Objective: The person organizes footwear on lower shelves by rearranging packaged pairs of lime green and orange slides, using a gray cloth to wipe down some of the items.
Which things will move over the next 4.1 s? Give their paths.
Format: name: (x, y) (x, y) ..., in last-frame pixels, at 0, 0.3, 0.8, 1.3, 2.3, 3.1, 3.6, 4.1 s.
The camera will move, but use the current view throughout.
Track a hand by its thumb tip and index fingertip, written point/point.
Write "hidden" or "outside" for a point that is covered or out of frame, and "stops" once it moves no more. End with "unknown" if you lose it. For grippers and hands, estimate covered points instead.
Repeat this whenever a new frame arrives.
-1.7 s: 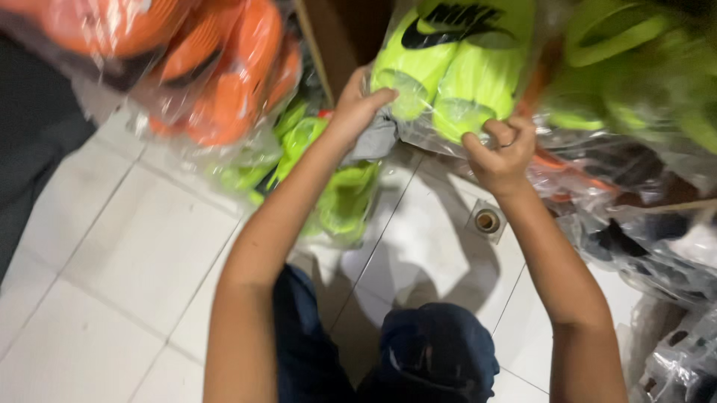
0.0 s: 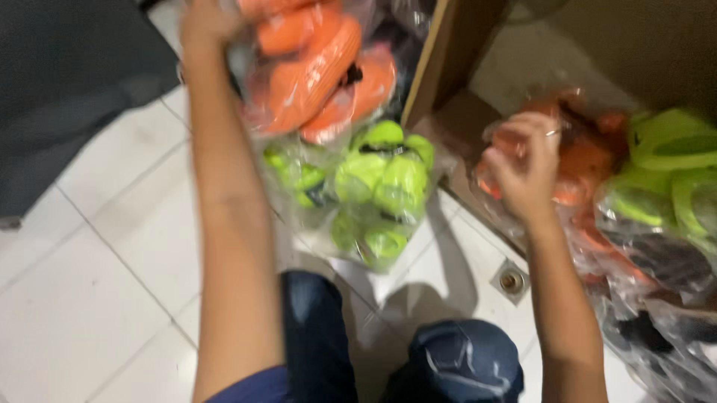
gray cloth: hidden (253, 37) (259, 87) (219, 58) (199, 46) hidden hidden (272, 89)
bagged orange and black slides bundle: (280, 6) (284, 30) (299, 26) (315, 14) (315, 4) (335, 24) (349, 38) (376, 48)
bagged orange slides: (308, 78) (308, 78) (322, 88) (328, 82) (335, 87) (371, 73) (352, 126) (339, 123)
left hand: (274, 34)/outside (278, 51)/(252, 12) (292, 81)/(276, 11) (272, 46)/outside (261, 43)/outside unknown
right hand: (487, 163)/(501, 144) (448, 173)/(459, 155) (310, 127)/(284, 90) (339, 82)/(295, 60) (328, 129)/(313, 70) (375, 107)/(370, 80) (371, 124)/(374, 97) (424, 54)/(407, 47)

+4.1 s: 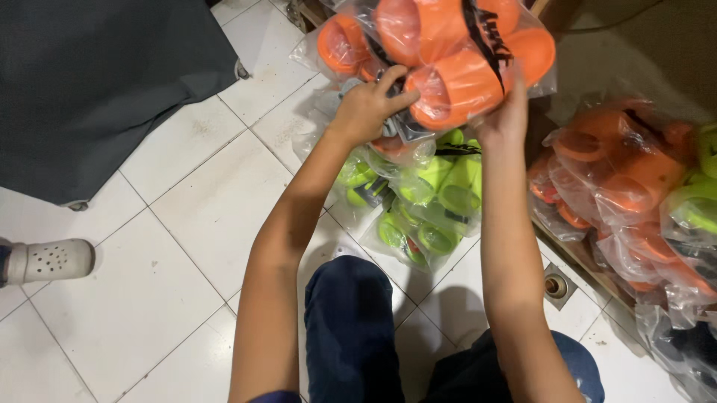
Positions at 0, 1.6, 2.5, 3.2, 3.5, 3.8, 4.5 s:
gray cloth: (356, 92) (358, 208) (345, 209) (442, 258) (431, 259) (430, 254) (494, 264)
bagged orange and black slides bundle: (459, 56) (431, 31) (411, 54) (406, 38) stops
bagged orange slides: (616, 154) (616, 154) (616, 154) (616, 154) (627, 147) (642, 148) (636, 179)
left hand: (380, 107)/(427, 92) (384, 176)/(336, 143) (367, 179)/(345, 160) (513, 294)/(513, 285) (504, 295)/(501, 284) (500, 288)/(496, 275) (532, 219)/(545, 257)
right hand: (518, 66)/(494, 57) (406, 129)/(418, 70) (450, 78)/(472, 36) (584, 217)/(615, 189) (612, 199)/(639, 174) (647, 199)/(677, 164) (673, 221)/(700, 221)

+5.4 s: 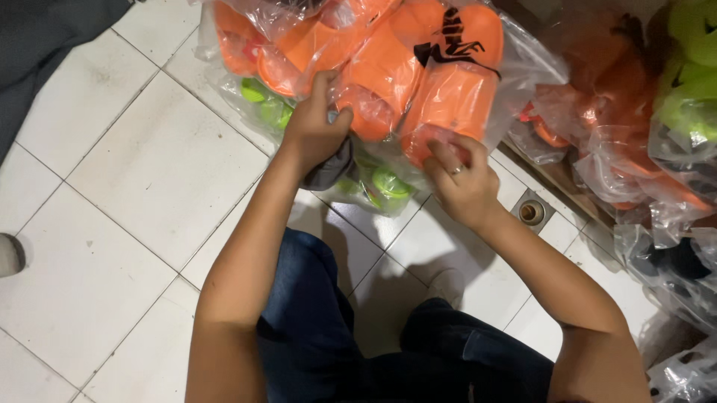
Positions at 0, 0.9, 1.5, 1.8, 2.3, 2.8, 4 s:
gray cloth: (329, 166) (281, 170) (421, 272) (570, 227) (550, 139) (643, 88) (337, 160)
bagged orange slides: (420, 78) (428, 95) stops
bagged orange slides: (594, 73) (594, 73) (593, 74) (605, 68) (580, 54) outside (425, 77)
left hand: (346, 116)/(342, 83) (382, 153)/(363, 93) (485, 245)/(473, 229) (650, 163)/(653, 153) (550, 118)/(540, 87) (650, 7)/(628, 21) (337, 82)/(322, 92)
right hand: (434, 170)/(430, 160) (453, 211)/(483, 155) (556, 126)/(619, 85) (606, 117)/(633, 91) (606, 74)/(623, 38) (714, 28)/outside (676, 41)/(701, 23)

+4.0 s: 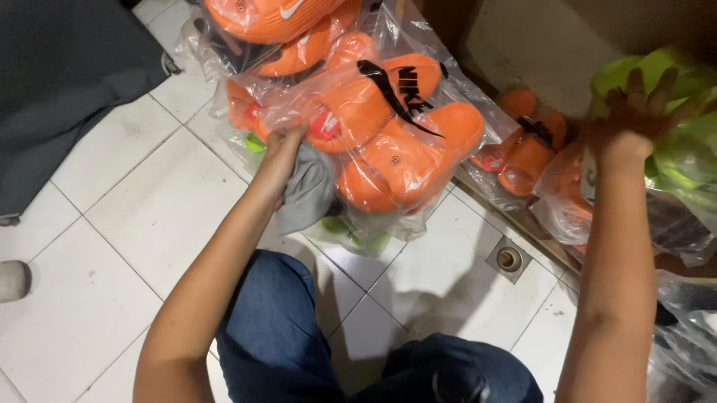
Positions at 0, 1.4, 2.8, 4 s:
gray cloth: (305, 190) (539, 181) (277, 156) (588, 185)
bagged orange slides: (387, 129) (431, 180) stops
bagged orange slides: (521, 143) (564, 108) (373, 97) (420, 136)
bagged lime green slides: (639, 90) (666, 75) (647, 82) (678, 102)
left hand: (302, 128)/(297, 137) (544, 129)/(534, 136) (260, 87)/(287, 91) (666, 91)/(618, 89)
right hand: (593, 105)/(613, 92) (595, 145)/(619, 101) (607, 129)/(613, 98) (618, 149)/(634, 116)

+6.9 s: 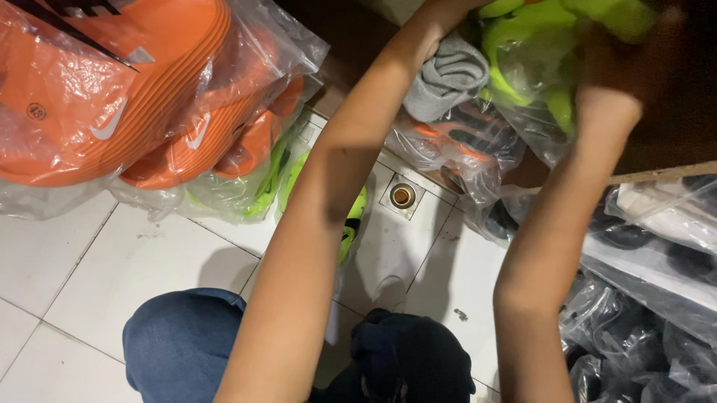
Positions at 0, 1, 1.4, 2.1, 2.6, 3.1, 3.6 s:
gray cloth: (446, 78) (408, 112) (367, 256) (292, 271) (292, 271) hidden hidden
tied pair of lime green slides: (583, 22) (516, 50) (464, 174) (306, 198) (300, 198) stops
bagged lime green slides: (616, 118) (616, 118) (616, 118) (616, 118) (616, 118) (398, 210) (416, 233)
left hand: outside (447, 48)/(475, 9) (401, 171)/(399, 148) (267, 221)/(262, 214) (288, 231)/(282, 240) (389, 361)/(377, 349) (274, 265)/(257, 238)
right hand: (577, 25)/outside (568, 119)/(610, 102) (454, 254)/(485, 270) (326, 254)/(328, 256) (390, 241)/(397, 236) (403, 232)/(393, 188) (443, 233)/(454, 215)

